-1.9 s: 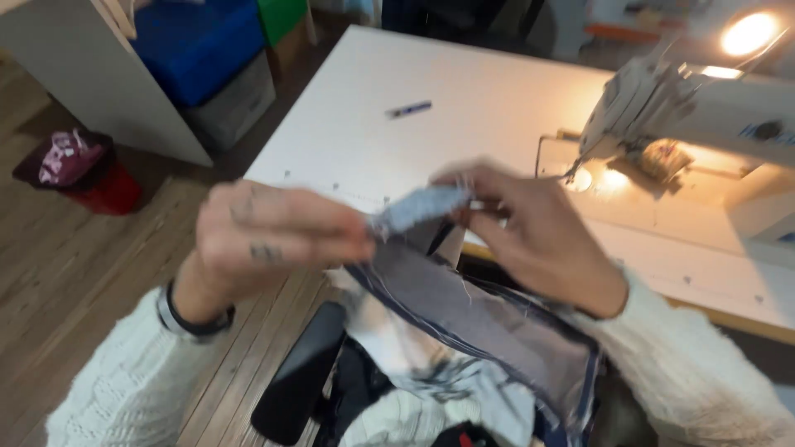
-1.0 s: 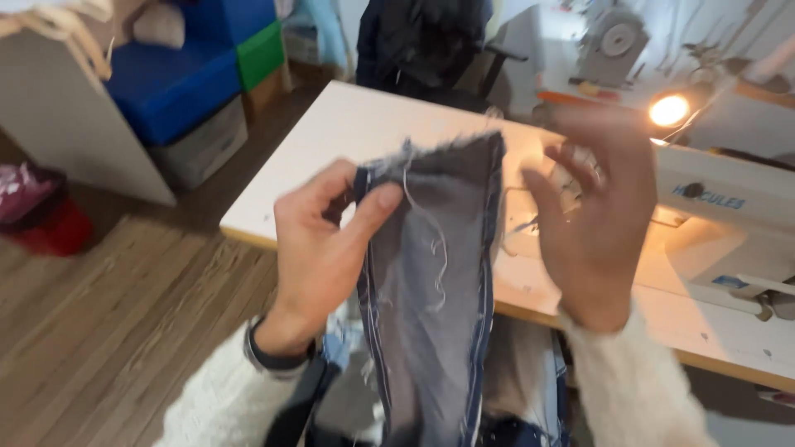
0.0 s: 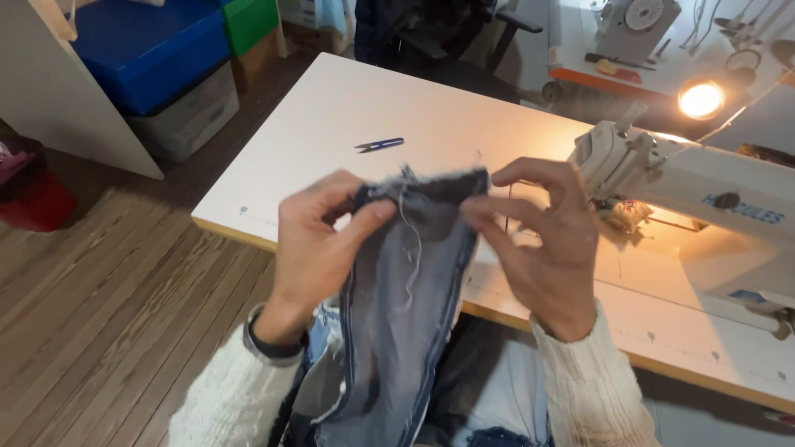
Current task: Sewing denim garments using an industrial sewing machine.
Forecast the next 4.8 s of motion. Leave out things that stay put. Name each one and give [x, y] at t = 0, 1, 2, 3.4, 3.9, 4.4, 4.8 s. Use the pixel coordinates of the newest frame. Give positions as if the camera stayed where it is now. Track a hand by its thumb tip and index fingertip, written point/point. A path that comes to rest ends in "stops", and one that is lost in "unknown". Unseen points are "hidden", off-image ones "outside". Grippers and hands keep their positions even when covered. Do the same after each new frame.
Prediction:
denim garment with dark gray panel: [397, 304] [413, 277] [426, 284] [427, 287] [429, 291] [439, 297] [433, 305]
left hand: [391, 214]/[391, 208] [412, 255]/[390, 233] [427, 248]/[426, 234] [433, 222]/[439, 229] [437, 230]/[447, 234] [437, 218]/[443, 213] [421, 223]/[423, 224]
right hand: [472, 221]/[472, 211] [429, 244]/[424, 231] [452, 235]/[452, 225] [475, 219]/[477, 194] [493, 222]/[495, 214] [488, 221]/[497, 210] [524, 252]/[581, 219]

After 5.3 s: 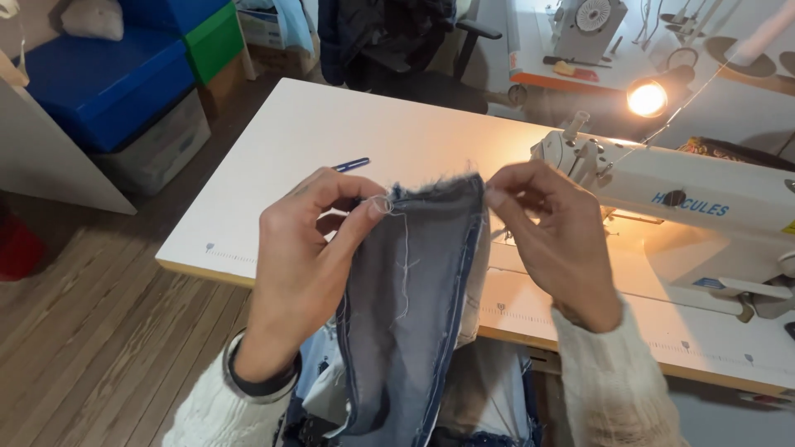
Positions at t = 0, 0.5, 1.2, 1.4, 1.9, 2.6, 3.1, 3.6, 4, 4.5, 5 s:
denim garment with dark gray panel: [404, 310] [402, 297] [409, 275] [406, 278] [409, 283] [419, 307] [417, 366] [423, 369] [432, 325] [445, 266] [451, 252]
left hand: [383, 209]/[384, 208] [380, 203]/[391, 212] [383, 204]/[393, 219] [380, 203]/[393, 213] [386, 213]/[391, 224] [442, 224]/[439, 217] [470, 234]/[465, 221] [439, 213]/[434, 201] [447, 242]/[440, 232] [464, 214]/[461, 201] [465, 213]/[468, 215]
right hand: [488, 205]/[493, 191] [460, 239]/[454, 220] [461, 211]/[466, 202] [452, 232]/[459, 212] [461, 221]/[460, 218] [482, 228]/[484, 207] [485, 249]/[495, 228] [487, 225]/[490, 207] [482, 233]/[492, 226] [484, 212]/[487, 203] [481, 228]/[484, 212]

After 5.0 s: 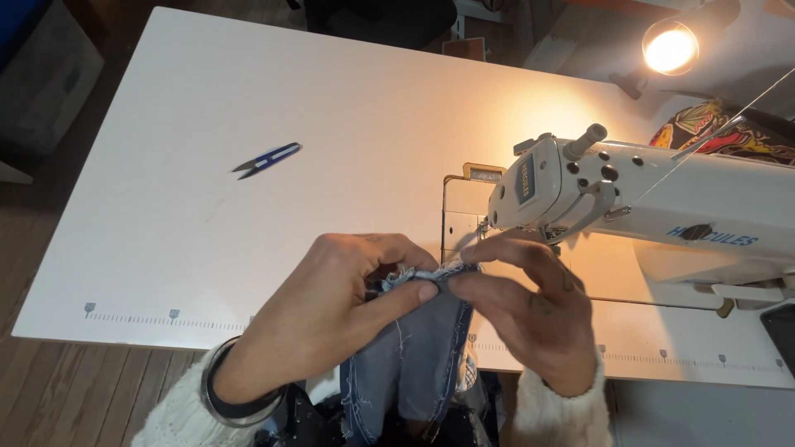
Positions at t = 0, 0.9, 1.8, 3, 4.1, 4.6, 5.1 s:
denim garment with dark gray panel: [410, 354] [429, 374] [410, 385] [391, 402] outside outside outside
left hand: [428, 294]/[432, 286] [448, 311]/[446, 290] [438, 333]/[434, 309] [352, 310]/[360, 302] outside [317, 436]/[300, 440] [337, 414]/[320, 416]
right hand: [452, 297]/[456, 285] [487, 288]/[478, 254] [479, 304]/[473, 289] [474, 278]/[466, 256] outside [528, 434]/[543, 412] [462, 412]/[486, 405]

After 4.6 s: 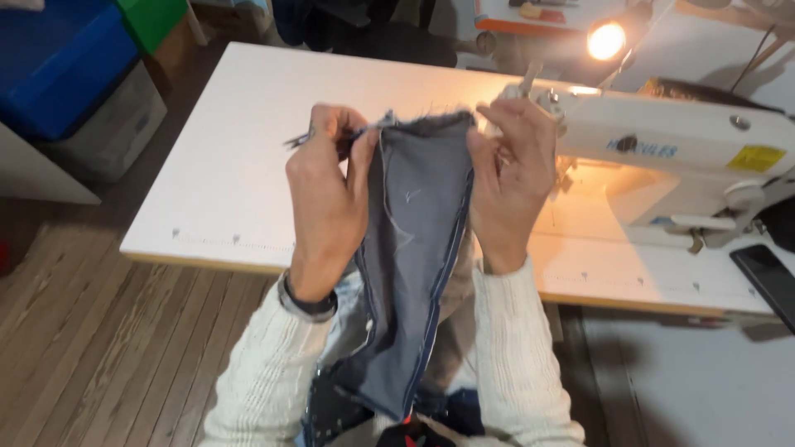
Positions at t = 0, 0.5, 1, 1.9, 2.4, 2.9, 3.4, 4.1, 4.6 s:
denim garment with dark gray panel: [412, 267] [410, 249] [410, 245] [415, 241] [417, 241] [416, 243] [420, 240] [416, 247] [415, 245]
left hand: [371, 129]/[362, 133] [379, 136]/[370, 137] [380, 138]/[377, 134] [389, 139]/[388, 138] [393, 142]/[389, 139] [397, 143]/[392, 143] [399, 139]/[396, 139] [406, 148]/[399, 147] [396, 150]/[402, 135]
right hand: [472, 125]/[476, 107] [446, 159]/[455, 135] [440, 155]/[444, 129] [439, 135]/[434, 133] [457, 126]/[467, 120] [439, 142]/[439, 128] [441, 142]/[433, 136] [429, 147]/[430, 134] [450, 127]/[444, 117]

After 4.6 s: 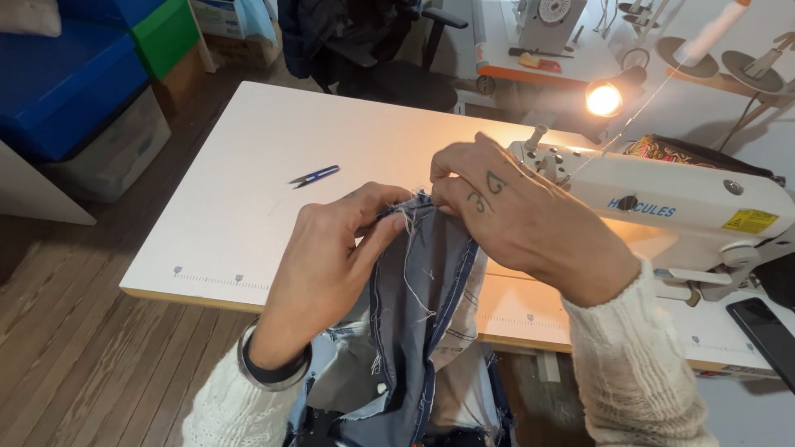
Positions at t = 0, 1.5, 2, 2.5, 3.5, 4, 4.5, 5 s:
denim garment with dark gray panel: [416, 317] [426, 323] [419, 323] [427, 323] [427, 330] [424, 330] [397, 335] [276, 277]
left hand: [400, 220]/[407, 204] [407, 231]/[419, 224] [402, 232]/[412, 219] [408, 240]/[417, 223] [403, 243]/[413, 230] [399, 252]/[407, 229] [346, 233]/[346, 213] [260, 80]/[257, 79]
right hand: [454, 200]/[450, 192] [461, 255]/[480, 218] [481, 227]/[487, 213] [488, 257]/[501, 225] [498, 250]/[529, 229] [502, 233]/[533, 219] [451, 226]/[477, 214] [377, 268]/[427, 259]

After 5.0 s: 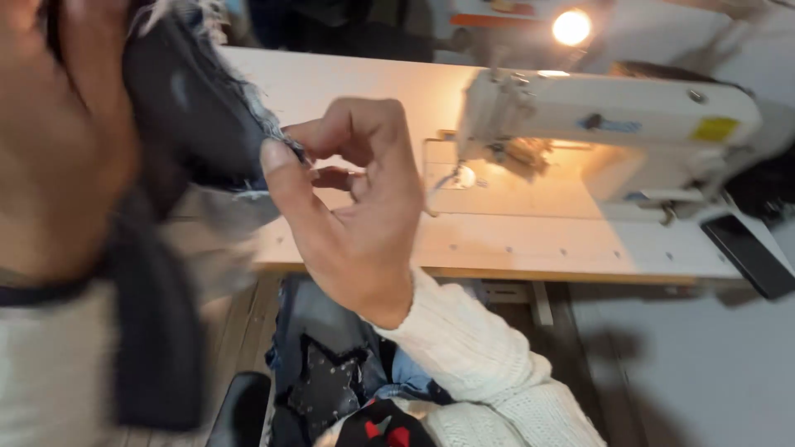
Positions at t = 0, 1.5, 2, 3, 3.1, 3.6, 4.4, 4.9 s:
denim garment with dark gray panel: [186, 186] [297, 183] [289, 179] [283, 183] [284, 183] [283, 186] [285, 179] [293, 182]
left hand: outside [415, 207]/[424, 180] [419, 197]/[425, 167] [419, 201]/[421, 161] [419, 198]/[421, 162] [420, 198]/[423, 168] [421, 218]/[419, 204] [433, 216]/[429, 213]
right hand: [279, 157]/[323, 137] [430, 236]/[433, 215] [428, 232]/[432, 211] [430, 220]/[432, 204] [429, 219]/[431, 204] [428, 210]/[431, 200] [439, 219]/[430, 199] [453, 222]/[439, 205]

